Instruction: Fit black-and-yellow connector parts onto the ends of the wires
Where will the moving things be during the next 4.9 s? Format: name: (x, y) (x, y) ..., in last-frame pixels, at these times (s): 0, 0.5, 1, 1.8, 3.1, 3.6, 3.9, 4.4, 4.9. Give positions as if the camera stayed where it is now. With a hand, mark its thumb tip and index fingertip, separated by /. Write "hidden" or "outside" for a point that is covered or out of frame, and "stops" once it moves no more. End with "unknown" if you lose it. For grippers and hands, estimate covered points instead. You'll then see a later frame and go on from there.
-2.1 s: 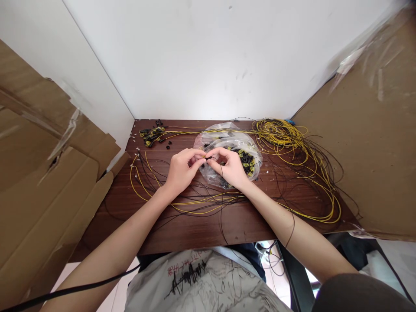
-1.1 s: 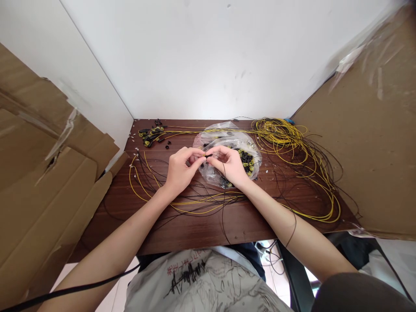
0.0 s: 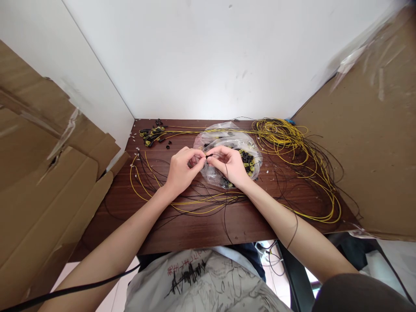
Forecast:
thin black wire: (225, 221) (225, 221) (225, 221) (226, 221) (222, 220) (219, 220) (218, 220) stops
left hand: (204, 159)/(205, 160) (204, 159)/(206, 157) (204, 158)/(206, 157) (203, 160)/(205, 163) (203, 153)/(204, 150) (206, 155)/(205, 150) (206, 155)/(205, 151) (208, 158)/(209, 155) (208, 158)/(207, 155)

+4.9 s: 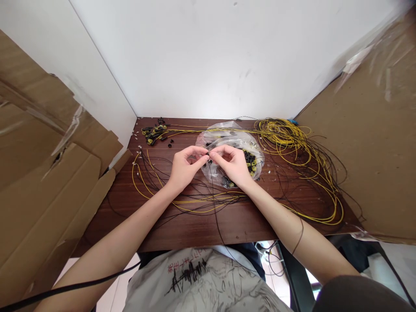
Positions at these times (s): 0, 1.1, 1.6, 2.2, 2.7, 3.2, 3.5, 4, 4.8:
right hand: (210, 154)/(210, 156) (212, 155)/(210, 157) (213, 155)/(210, 156) (212, 157)/(210, 159) (214, 154)/(212, 154) (227, 153)/(225, 149) (233, 153)/(226, 152) (235, 150)/(231, 147) (234, 154)/(227, 152)

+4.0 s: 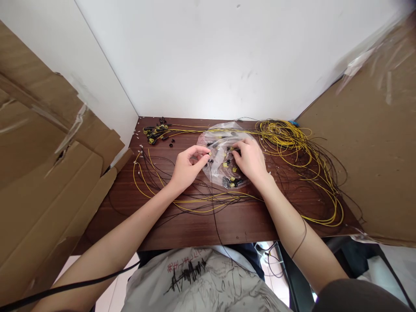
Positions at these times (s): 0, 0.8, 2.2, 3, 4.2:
right hand: (236, 151)/(232, 148) (235, 154)/(228, 152) (236, 153)/(228, 152) (237, 152)/(230, 151) (231, 163)/(234, 158)

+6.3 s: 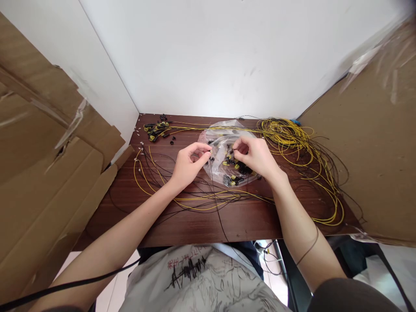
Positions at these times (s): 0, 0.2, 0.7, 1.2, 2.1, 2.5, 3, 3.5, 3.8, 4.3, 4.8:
small black connector sleeve: (210, 151) (210, 151) (210, 151) (210, 152) (213, 155) (213, 155) (213, 157) (212, 158) (212, 159) hidden hidden
black-and-yellow connector part: hidden hidden hidden (228, 160) (218, 157) (218, 157) (216, 157) (214, 158) (214, 158) hidden hidden
left hand: (210, 155)/(212, 151) (210, 155)/(212, 152) (210, 155)/(212, 151) (210, 155)/(212, 152) (214, 159)/(214, 155) (215, 159)/(214, 156) (216, 160)/(214, 158) (214, 161)/(213, 161) (214, 161)/(213, 161) (211, 159)/(213, 156) (210, 158)/(215, 158)
right hand: (236, 154)/(233, 153) (234, 153)/(231, 155) (240, 153)/(239, 152) (231, 163)/(228, 162) (221, 159)/(220, 159) (221, 159)/(219, 160) (218, 160)/(218, 160) (214, 160)/(215, 160) (214, 161)/(216, 162) (211, 160)/(215, 158) (210, 160)/(207, 164)

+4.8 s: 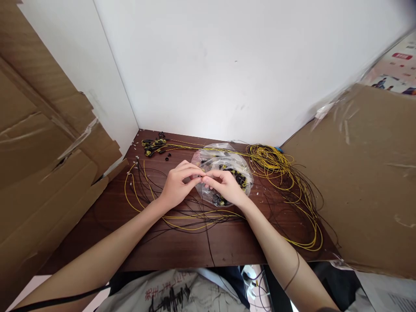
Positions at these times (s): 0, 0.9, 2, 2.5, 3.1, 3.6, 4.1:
thin black wire: (207, 238) (198, 238) (200, 237) (200, 238) (200, 238) stops
right hand: (203, 179)/(200, 182) (205, 176)/(205, 176) (206, 176)/(207, 178) (205, 176)/(207, 178) (208, 177)/(207, 178) (208, 176)/(207, 179) (207, 175)/(207, 175)

